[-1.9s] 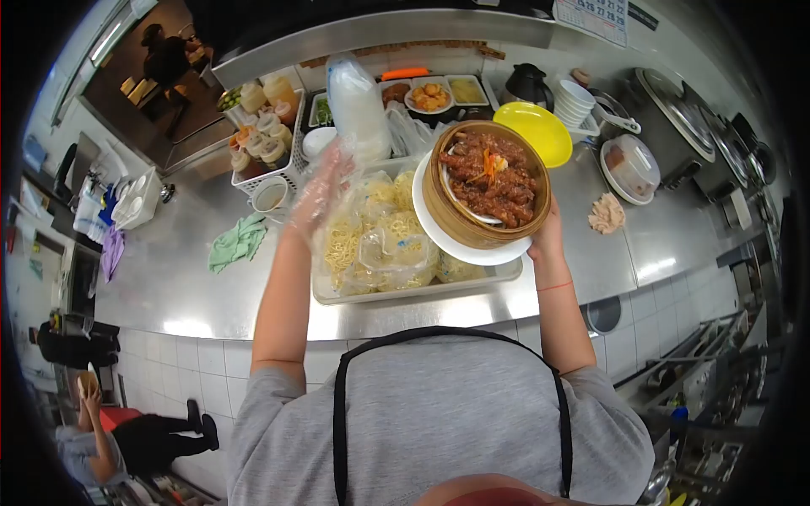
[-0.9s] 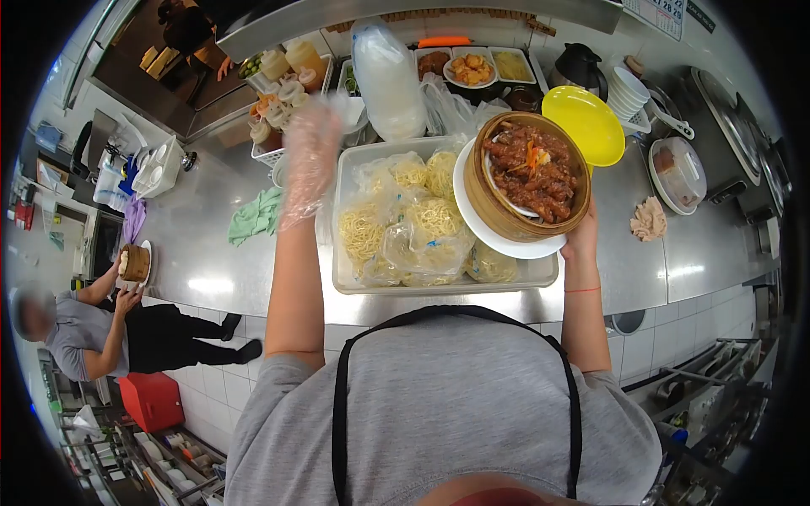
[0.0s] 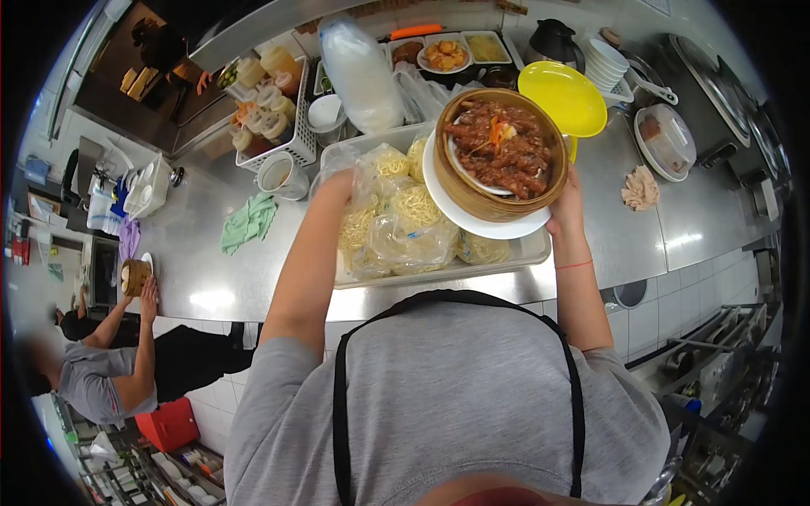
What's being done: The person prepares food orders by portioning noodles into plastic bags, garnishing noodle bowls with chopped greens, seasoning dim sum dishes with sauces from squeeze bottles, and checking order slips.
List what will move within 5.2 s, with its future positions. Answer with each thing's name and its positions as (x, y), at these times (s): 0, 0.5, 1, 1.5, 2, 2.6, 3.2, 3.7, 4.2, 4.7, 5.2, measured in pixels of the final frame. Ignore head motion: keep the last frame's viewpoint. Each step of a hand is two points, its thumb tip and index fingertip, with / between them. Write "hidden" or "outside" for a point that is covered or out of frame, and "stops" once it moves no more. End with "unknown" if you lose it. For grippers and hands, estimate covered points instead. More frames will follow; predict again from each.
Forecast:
bamboo steamer of chicken feet on white plate: (499, 157) (461, 153) (420, 137) (421, 145) (424, 143) (438, 135) (448, 122) (447, 121) (447, 122) (446, 124) (402, 129)
metal spoon: hidden hidden hidden (483, 63) (489, 66) (496, 65) (501, 57) (480, 34) (465, 61) (492, 45) (492, 53)
left hand: (367, 187)/(361, 184) (381, 153)/(407, 154) (345, 158)/(368, 153) (346, 166)/(372, 162) (348, 166)/(374, 160) (359, 154)/(387, 161) (371, 138)/(399, 146) (375, 137)/(401, 141) (374, 138)/(404, 141) (370, 142)/(400, 142) (327, 164)/(352, 152)
right hand: (553, 164)/(549, 148) (526, 141)/(514, 137) (484, 70)/(488, 59) (491, 53)/(486, 53) (503, 50)/(499, 52) (512, 53)/(510, 55) (518, 46)/(514, 48) (514, 22)/(508, 25) (522, 41)/(513, 35) (540, 41)/(532, 40) (500, 40)/(497, 39)

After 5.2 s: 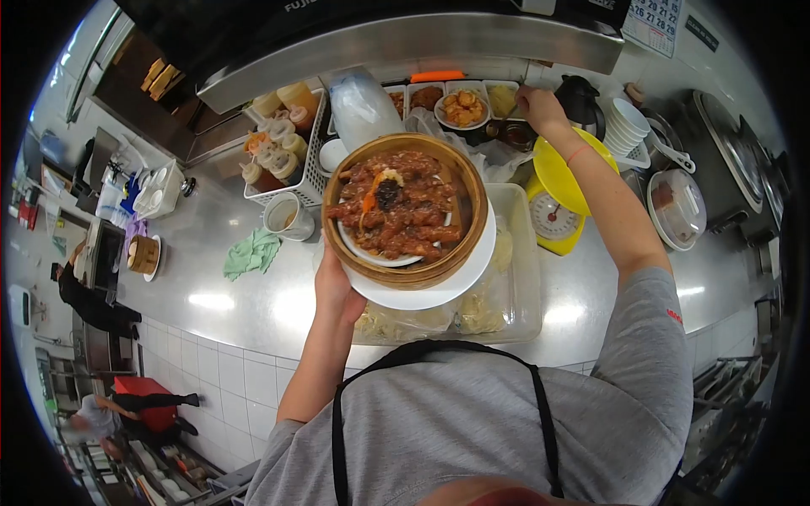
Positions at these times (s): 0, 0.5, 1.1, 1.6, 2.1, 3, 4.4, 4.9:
bamboo steamer of chicken feet on white plate: (405, 213) (293, 274) (227, 361) (204, 335) (197, 282) (197, 271) stops
squeeze bottle of reddish-brown sauce: (258, 177) (258, 177) (258, 177) (258, 177) (252, 173) (180, 241) (134, 253) (139, 249)
bamboo steamer of white dumplings: (138, 253) (138, 253) (138, 253) (138, 253) (138, 253) (137, 256) (133, 282) (139, 279)
bamboo steamer of green-filled dumplings on white plate: (149, 257) (149, 257) (149, 257) (149, 257) (149, 257) (142, 263) (107, 298) (107, 298)
left hand: (329, 232)/(356, 219) (248, 321)/(265, 298) (211, 398)/(219, 376) (188, 359)/(197, 346) (179, 305)/(193, 299) (151, 278)/(157, 277) (152, 306)/(154, 305) (139, 276)/(143, 276)
right hand: (522, 100)/(519, 98) (501, 163)/(505, 157) (426, 156)/(431, 149) (247, 197)/(252, 166) (244, 186)/(247, 162) (176, 263)/(170, 248) (133, 265)/(131, 259) (138, 257)/(136, 248)

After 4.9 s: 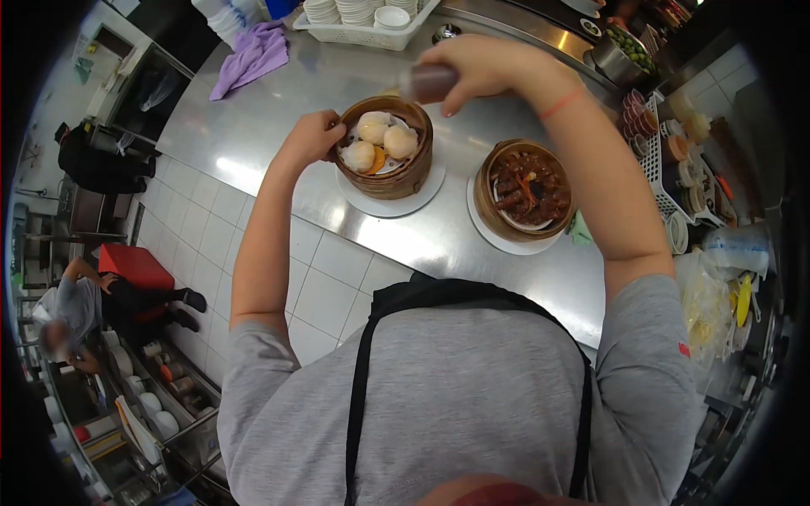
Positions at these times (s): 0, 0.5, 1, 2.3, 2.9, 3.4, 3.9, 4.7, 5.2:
bamboo steamer of chicken feet on white plate: (524, 192) (524, 192) (524, 192) (524, 192) (524, 192) (524, 192) (526, 185) (538, 142) (536, 142)
squeeze bottle of reddish-brown sauce: (430, 82) (558, 106) (432, 94) (646, 272) (652, 284) (644, 279) stops
squeeze bottle of dark soy sauce: (694, 202) (694, 202) (694, 202) (694, 202) (694, 202) (694, 202) (701, 201) (611, 141) (610, 144)
bamboo steamer of white dumplings: (381, 139) (334, 63) (297, 91) (378, 139) (460, 65) outside stops
bamboo steamer of green-filled dumplings on white plate: (390, 177) (390, 177) (390, 177) (406, 173) (462, 98) outside stops
left hand: (344, 125)/(341, 128) (284, 65)/(288, 69) (249, 95)/(252, 99) (332, 167)/(334, 170) (428, 92)/(416, 103) (474, 122)/(468, 128) (482, 186)/(480, 190) (491, 141)/(490, 146) (492, 143)/(491, 147)
right hand: (466, 104)/(441, 76) (549, 134)/(532, 92) (441, 126)/(425, 109) (641, 272)/(657, 251) (655, 278)/(670, 278) (700, 230)/(709, 228) (698, 198)/(712, 194) (604, 157)/(598, 119) (604, 164)/(596, 123)

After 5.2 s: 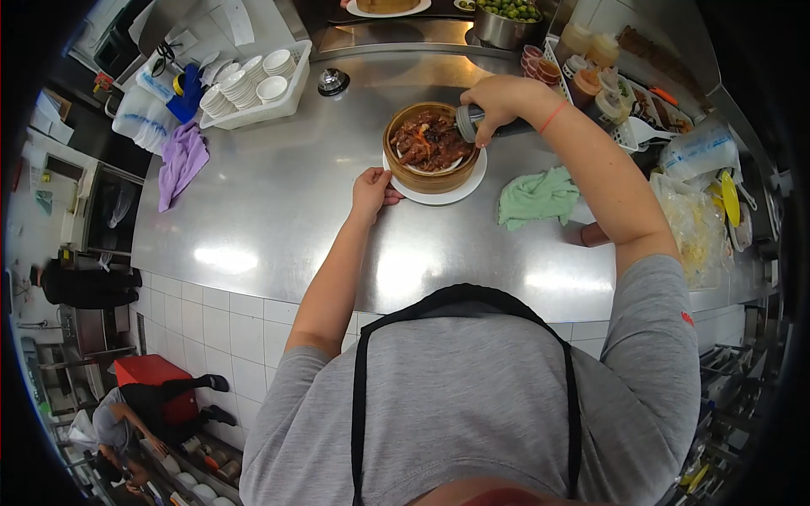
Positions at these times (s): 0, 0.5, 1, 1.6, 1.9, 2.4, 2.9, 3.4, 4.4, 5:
bamboo steamer of chicken feet on white plate: (432, 149) (424, 109) (409, 68) stops
squeeze bottle of reddish-brown sauce: (594, 235) (594, 235) (594, 235) (594, 235) (611, 229) (619, 128) (598, 126) (595, 113) stops
squeeze bottle of dark soy sauce: (487, 121) (541, 105) (637, 111) (625, 128) stops
green cloth: (538, 197) (538, 197) (538, 197) (538, 197) (538, 197) (538, 197) (538, 197) (549, 195) (519, 189) (519, 189)
left hand: (388, 170)/(391, 173) (385, 133)/(386, 135) (392, 135)/(385, 125) (362, 207)/(357, 192) (355, 222)/(349, 205) (352, 222)/(347, 208) (352, 221)/(347, 206) (350, 218)/(345, 204) (353, 218)/(351, 208) (347, 210)/(346, 203)
right hand: (488, 144)/(470, 106) (517, 87)/(512, 70) (629, 101)/(650, 85) (644, 162)/(657, 147) (612, 248)/(627, 215) (605, 135)/(626, 116) (590, 127)/(614, 113) (506, 210)/(509, 188) (538, 38)/(532, 15) unknown

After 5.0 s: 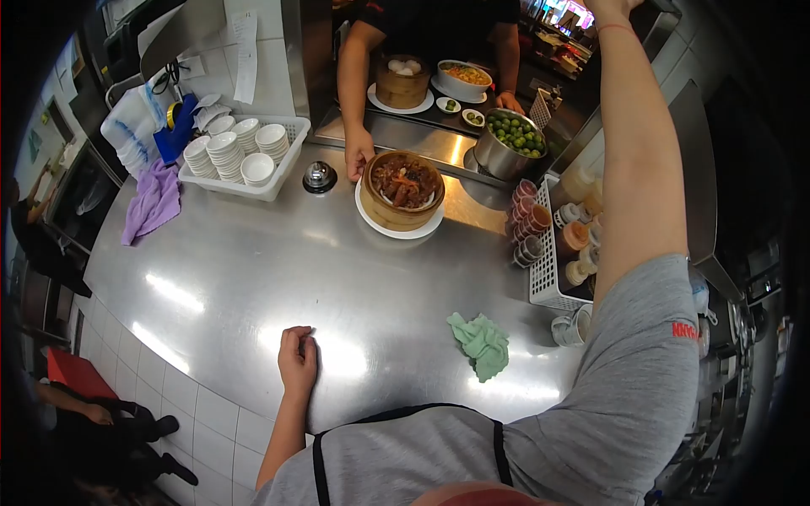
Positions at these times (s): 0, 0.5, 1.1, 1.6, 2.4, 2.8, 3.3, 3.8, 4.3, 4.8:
white paper order slip: hidden (407, 277) (405, 290) (402, 289) (399, 288) (399, 290) (400, 289) (399, 290) (402, 285) (344, 359)
right hand: outside (408, 325)/(415, 288) (399, 340)/(412, 302) (396, 340)/(403, 312) (394, 340)/(403, 306) (385, 345)/(391, 307) (384, 345)/(391, 308) (388, 344)/(394, 307) (406, 305)/(423, 277) (365, 370)/(361, 362)

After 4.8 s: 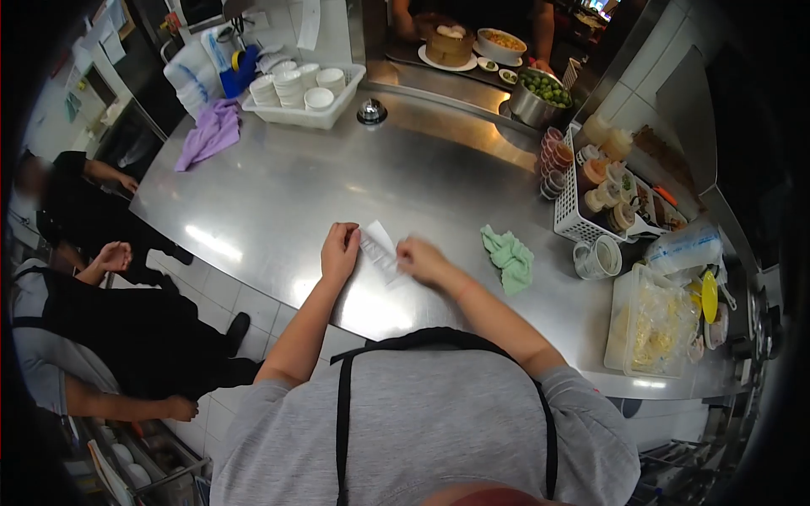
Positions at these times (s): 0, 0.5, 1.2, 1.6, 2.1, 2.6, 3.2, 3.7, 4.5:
white paper order slip: (382, 253) (375, 211) (237, 54) (266, 52) (254, 57) (254, 57) hidden hidden hidden
green cloth: (509, 258) (509, 258) (509, 258) (509, 258) (509, 258) (355, 262) (321, 178) (451, 174) (527, 228)
left hand: (356, 233)/(356, 229) (361, 210)/(350, 186) (246, 56)/(236, 50) (271, 55)/(260, 50) (219, 100)/(207, 90) (322, 257)/(327, 235) (323, 172)/(289, 147) (455, 160)/(459, 153) (604, 271)/(604, 266)
right hand: (400, 265)/(397, 258) (380, 230)/(383, 221) (375, 194)/(378, 194) (376, 193)/(378, 193) (445, 198)/(454, 193) (342, 244)/(346, 227) (527, 338)/(534, 320) (523, 389)/(530, 376) (625, 425)/(621, 424)

